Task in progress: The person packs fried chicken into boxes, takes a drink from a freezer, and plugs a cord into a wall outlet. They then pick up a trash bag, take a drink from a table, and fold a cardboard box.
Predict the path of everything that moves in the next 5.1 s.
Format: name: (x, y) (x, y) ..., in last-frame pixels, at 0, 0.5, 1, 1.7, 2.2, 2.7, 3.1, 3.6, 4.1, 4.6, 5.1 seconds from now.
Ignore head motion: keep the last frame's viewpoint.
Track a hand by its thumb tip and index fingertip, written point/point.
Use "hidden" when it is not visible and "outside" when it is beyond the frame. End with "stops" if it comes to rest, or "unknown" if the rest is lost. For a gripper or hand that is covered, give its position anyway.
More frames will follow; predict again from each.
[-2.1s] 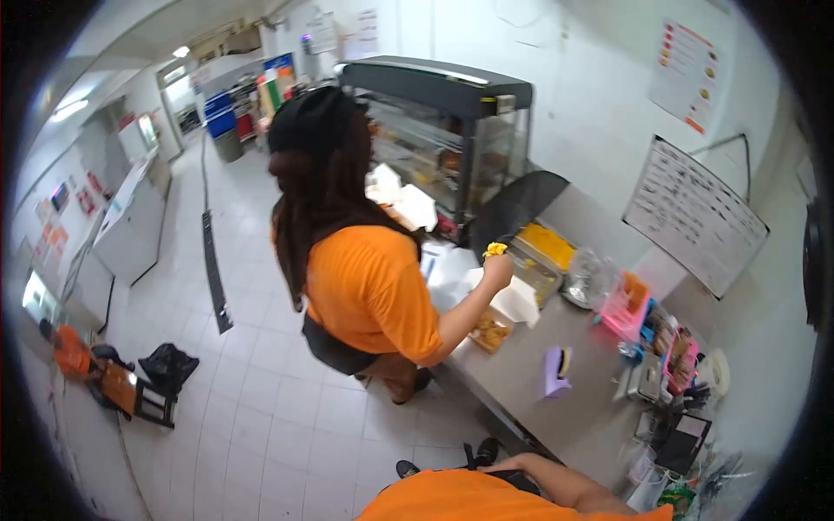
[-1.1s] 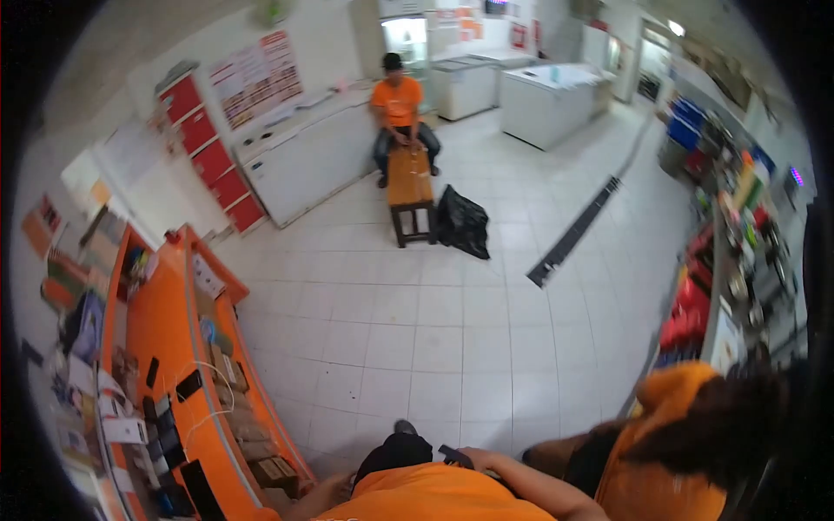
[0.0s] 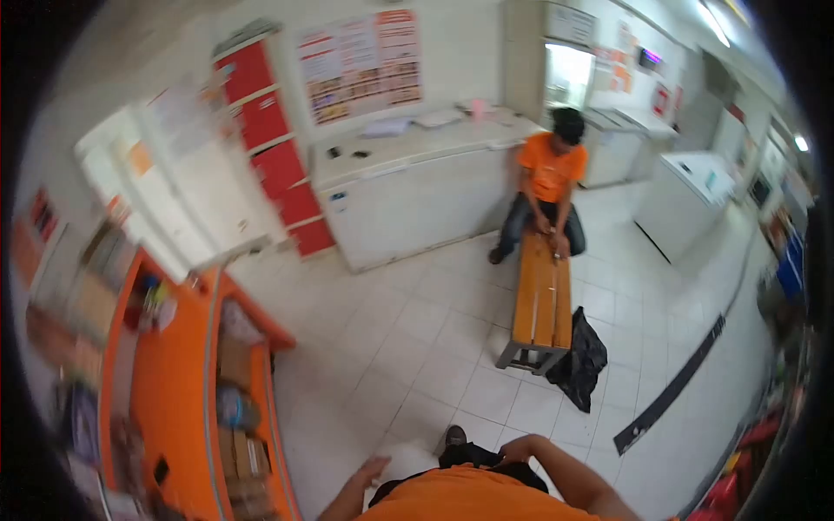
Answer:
black trash bag: (582, 358) (582, 358) (582, 358) (578, 355) (671, 306) (689, 295) (696, 249) (703, 203) (715, 130) (723, 152) (723, 152)
left hand: (392, 453)/(387, 456) (427, 399)/(424, 404) (552, 338)/(545, 343) (580, 377)/(576, 379) (694, 315)/(695, 319) (689, 275)/(689, 282) (698, 237)/(698, 242) (697, 188)/(696, 193) (676, 218)/(670, 221) (691, 238)/(685, 241) (691, 215)/(685, 216)
right hand: (491, 467)/(499, 467) (509, 426)/(513, 422) (577, 450)/(575, 449) (628, 484)/(620, 488) (682, 360)/(672, 363) (699, 295)/(694, 295) (714, 243)/(715, 235) (714, 192)/(714, 189) (714, 132)/(716, 127) (715, 176)/(720, 176) (717, 165)/(720, 161)

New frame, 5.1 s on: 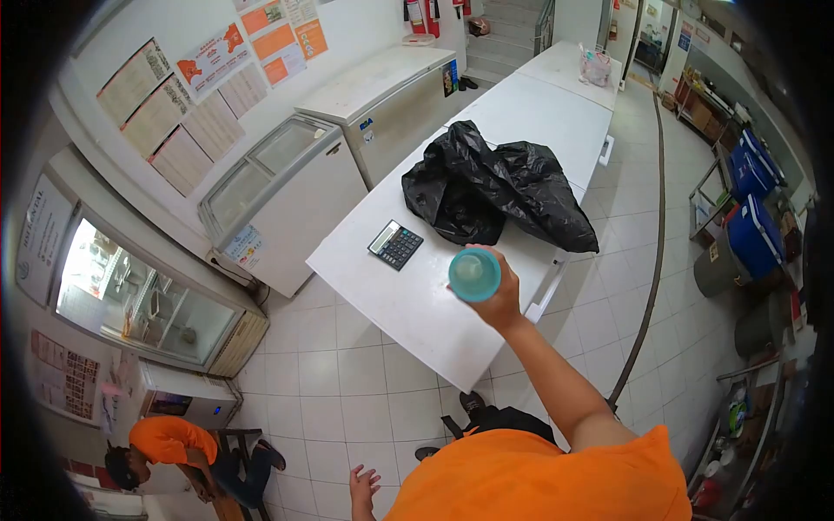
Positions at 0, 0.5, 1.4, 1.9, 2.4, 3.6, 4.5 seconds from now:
teal plastic cup: (474, 276) outside hidden outside (474, 299) hidden hidden
left hand: (370, 470)/(362, 463) (390, 479)/(386, 474) (389, 453)/(383, 448) (387, 461)/(380, 456) (399, 477)/(390, 473) outside outside
right hand: (458, 279)/(480, 245) outside unknown

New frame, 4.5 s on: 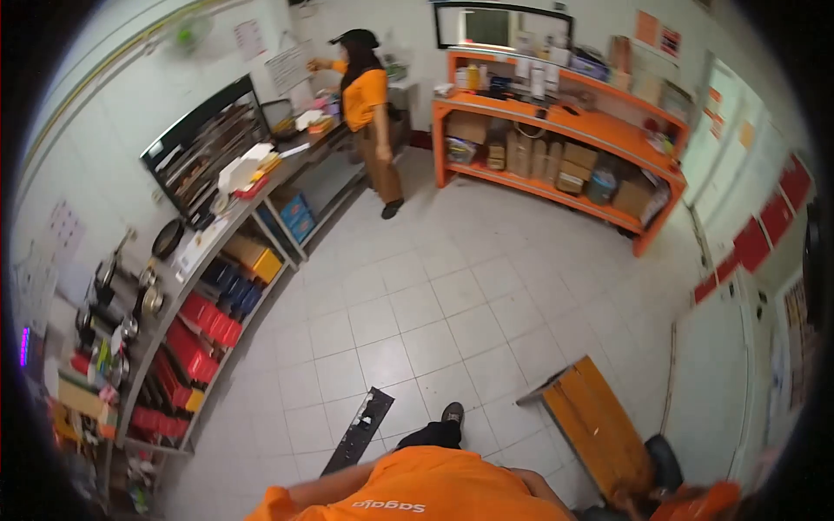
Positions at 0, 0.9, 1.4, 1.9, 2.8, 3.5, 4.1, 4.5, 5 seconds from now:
left hand: (406, 466)/(403, 478) (542, 290)/(532, 285) (616, 230)/(600, 241) (673, 248)/(667, 250) (765, 316)/(764, 314) (776, 331)/(777, 321) (775, 345)/(773, 344) (769, 329)/(768, 329) (782, 333)/(782, 332)
right hand: (492, 470)/(490, 473) (598, 298)/(591, 297) (654, 277)/(647, 277) (690, 297)/(691, 296) (743, 342)/(743, 348) (761, 364)/(764, 374) stops

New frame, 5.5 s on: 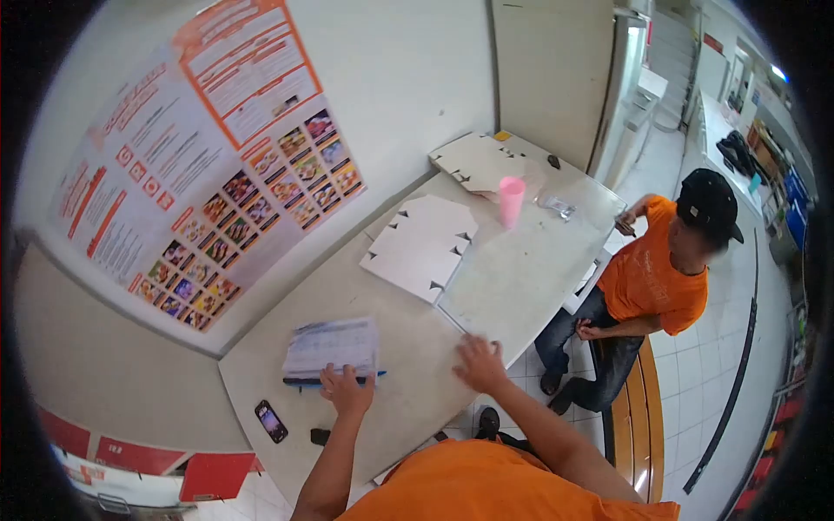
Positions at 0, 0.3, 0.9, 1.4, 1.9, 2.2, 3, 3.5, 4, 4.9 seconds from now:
notebook with blue cover: (332, 352) (326, 356) (326, 356) (326, 356) (326, 356) (326, 356) (326, 356) (326, 356) (326, 356) (319, 387)
stack of flat white cardboard box blanks: (420, 246) (420, 246) (423, 245) (421, 240) (414, 240) (411, 242) (409, 248) (415, 273) (435, 342) (449, 359)
pink plastic cup: (511, 201) (511, 201) (511, 201) (511, 201) (511, 201) (513, 197) (537, 185) stops
left hand: (374, 373)/(351, 366) (404, 309)/(395, 311) (415, 271)/(408, 278) (432, 271)/(403, 257) (416, 295)/(413, 264) (399, 280)/(371, 262) (390, 277)/(371, 279) (397, 310)/(369, 312) (400, 380)/(378, 370) (361, 406)/(369, 360)
right hand: (456, 367)/(462, 344) (497, 321)/(510, 298) (498, 322)/(510, 299) (497, 323)/(508, 299) (501, 263)/(526, 245) (505, 207)/(531, 192) (508, 209)/(526, 207) (460, 256)/(471, 243) (489, 344)/(501, 323) (482, 394)/(467, 362)

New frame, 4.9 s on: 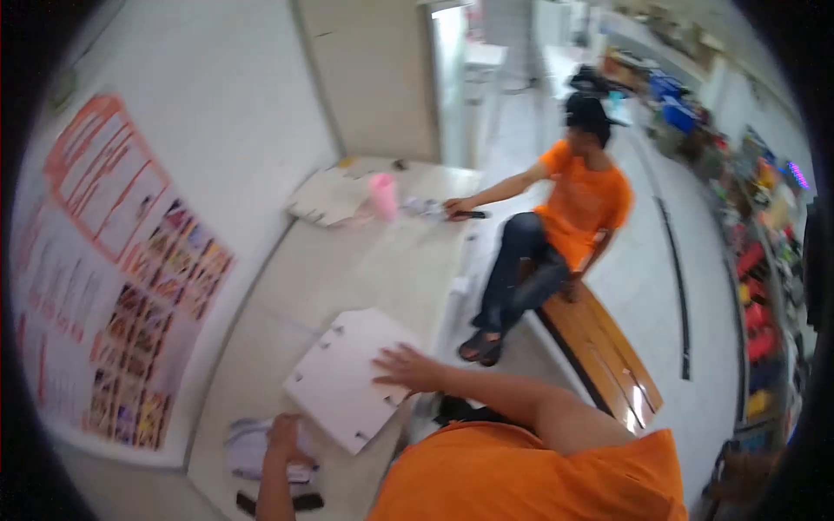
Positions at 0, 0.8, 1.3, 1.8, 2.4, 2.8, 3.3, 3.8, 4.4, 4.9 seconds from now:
stack of flat white cardboard box blanks: (352, 378) (341, 369) (363, 381) (380, 356) (374, 358) stops
left hand: (308, 453)/(295, 409) (313, 401)/(300, 395) (322, 384)/(304, 384) (361, 353)/(336, 335) (422, 355)/(433, 336) (423, 352)/(429, 337) (423, 352)/(429, 336) (422, 353)/(429, 334) (427, 376)/(446, 355) (433, 382)/(442, 355)
right hand: (399, 396)/(368, 374) (369, 353)/(374, 320) (412, 362)/(425, 349) (434, 353)/(424, 347) (427, 363)/(430, 360) (429, 361)/(437, 346) (431, 361)/(437, 356) (437, 370)/(441, 365) (449, 360)/(448, 367) (448, 368)/(452, 378)

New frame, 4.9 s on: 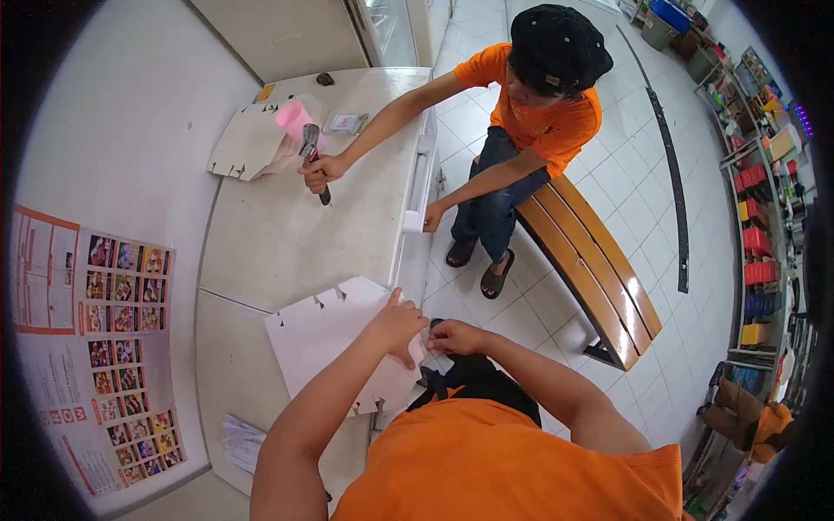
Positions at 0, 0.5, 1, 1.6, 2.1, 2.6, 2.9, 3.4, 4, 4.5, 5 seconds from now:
left hand: (410, 361)/(417, 323) (431, 338)/(412, 320) (423, 328)/(412, 320) (398, 333)/(382, 307) (298, 376)/(286, 376) (300, 377)/(290, 372) (295, 375)/(286, 364) (298, 373)/(287, 360) (302, 374)/(287, 355) (307, 370)/(290, 361) (291, 365)/(281, 375)
right hand: (426, 338)/(432, 346) (440, 305)/(438, 318) (423, 330)/(422, 326) (420, 309)/(422, 307) (295, 290)/(272, 269) (377, 318)/(394, 301) (384, 319)/(394, 294) (371, 322)/(387, 299) (389, 318)/(392, 310) (398, 315)/(400, 312) (405, 314)/(415, 308)

